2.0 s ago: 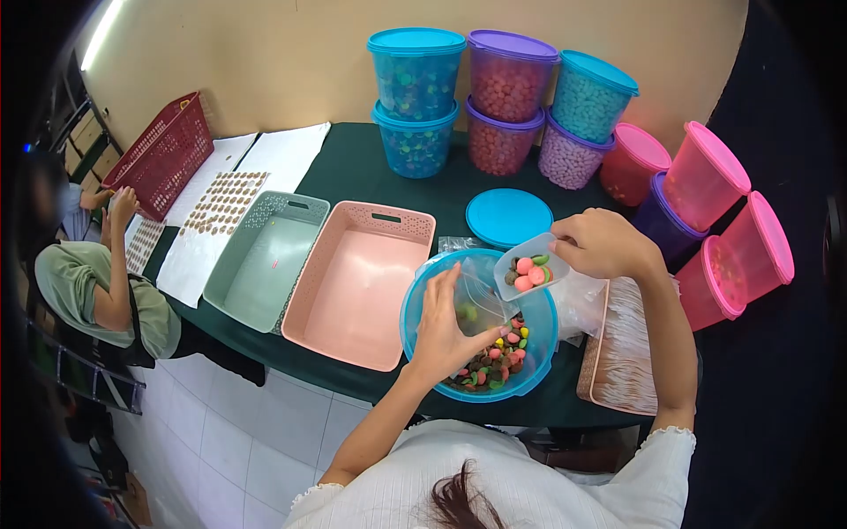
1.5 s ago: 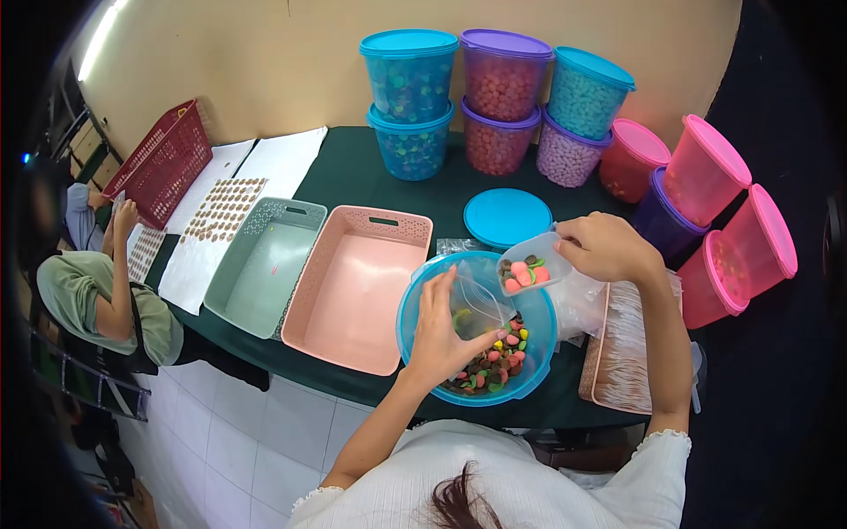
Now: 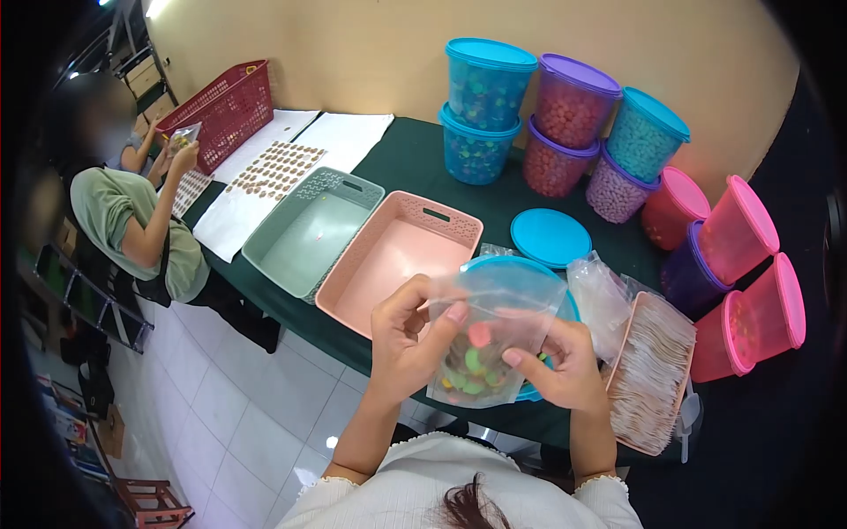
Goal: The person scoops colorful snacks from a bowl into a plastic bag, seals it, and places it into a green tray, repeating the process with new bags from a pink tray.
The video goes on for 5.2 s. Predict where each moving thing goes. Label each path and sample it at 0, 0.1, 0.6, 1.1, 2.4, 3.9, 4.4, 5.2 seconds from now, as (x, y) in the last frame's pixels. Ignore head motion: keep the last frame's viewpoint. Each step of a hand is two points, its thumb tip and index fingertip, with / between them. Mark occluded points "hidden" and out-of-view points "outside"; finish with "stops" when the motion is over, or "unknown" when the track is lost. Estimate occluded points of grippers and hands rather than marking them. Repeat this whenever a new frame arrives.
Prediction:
clear zip bag with colorful snacks: (487, 339) (455, 364) (274, 433) (220, 437) (218, 239) (267, 224) hidden hidden
left hand: (463, 309)/(465, 296) (426, 337)/(423, 338) (264, 412)/(269, 410) (226, 422)/(228, 422) (229, 245)/(227, 245) (308, 335)/(326, 314) (408, 476)/(431, 461) (575, 434)/(589, 414)
right hand: (507, 354)/(499, 312) (478, 374)/(468, 334) (305, 412)/(292, 406) (239, 415)/(234, 413) (239, 246)/(238, 243) (327, 394)/(339, 387) (414, 523)/(424, 516) (656, 461)/(662, 455)

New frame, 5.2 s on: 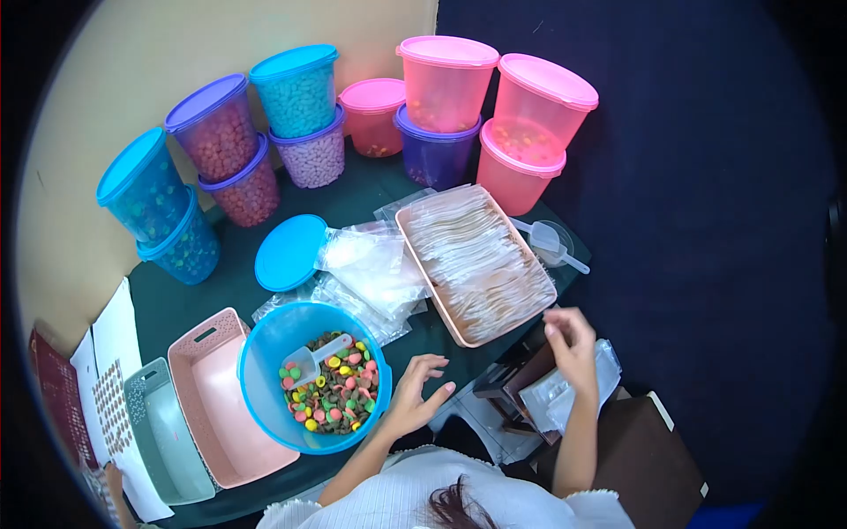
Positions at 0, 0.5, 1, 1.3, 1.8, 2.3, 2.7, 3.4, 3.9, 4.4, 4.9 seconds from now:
empty clear zip bag: hidden hidden hidden hidden (467, 255) (441, 245) (419, 246) (456, 310) (226, 406) (203, 431) (222, 421)
left hand: (452, 387)/(445, 362) (494, 329)/(476, 291) (504, 322)/(492, 298) (505, 314)/(488, 290) (459, 280)/(455, 270) (400, 268)/(399, 265) (373, 287)/(369, 274) (428, 369)/(420, 354) (244, 482)/(243, 483) (244, 497)/(238, 503) (207, 485)/(191, 479)
right hand: (549, 327)/(549, 317) (506, 264)/(491, 252) (484, 247)/(480, 244) (477, 235)/(473, 227) (481, 233)/(474, 224) (481, 240)/(475, 227) (494, 255)/(485, 238) (467, 295)/(457, 261) (285, 445)/(262, 401) (237, 489)/(226, 470) (263, 456)/(252, 436)

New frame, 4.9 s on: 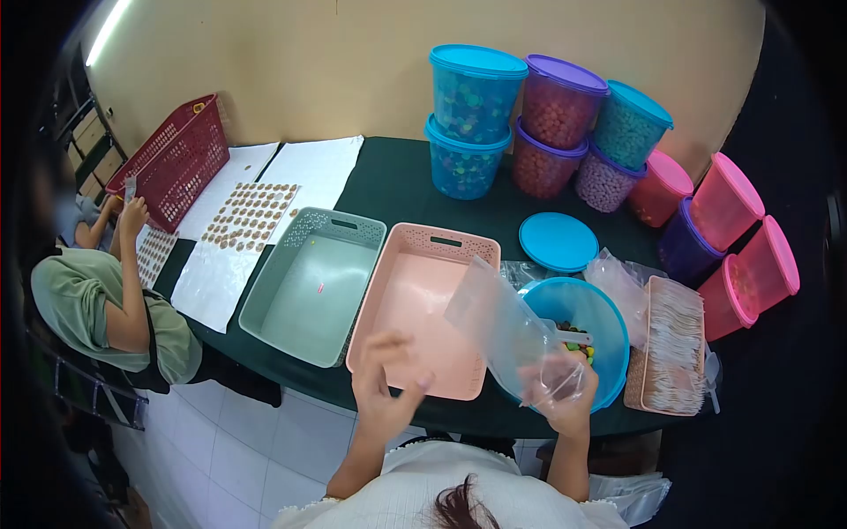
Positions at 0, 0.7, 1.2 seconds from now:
empty clear zip bag: (511, 331) (520, 345) (510, 333)
left hand: (438, 376)/(423, 359) (463, 308)/(452, 318) (452, 308)/(446, 319)
right hand: (525, 384)/(540, 362) (540, 389)/(545, 364) (553, 358)/(544, 333)

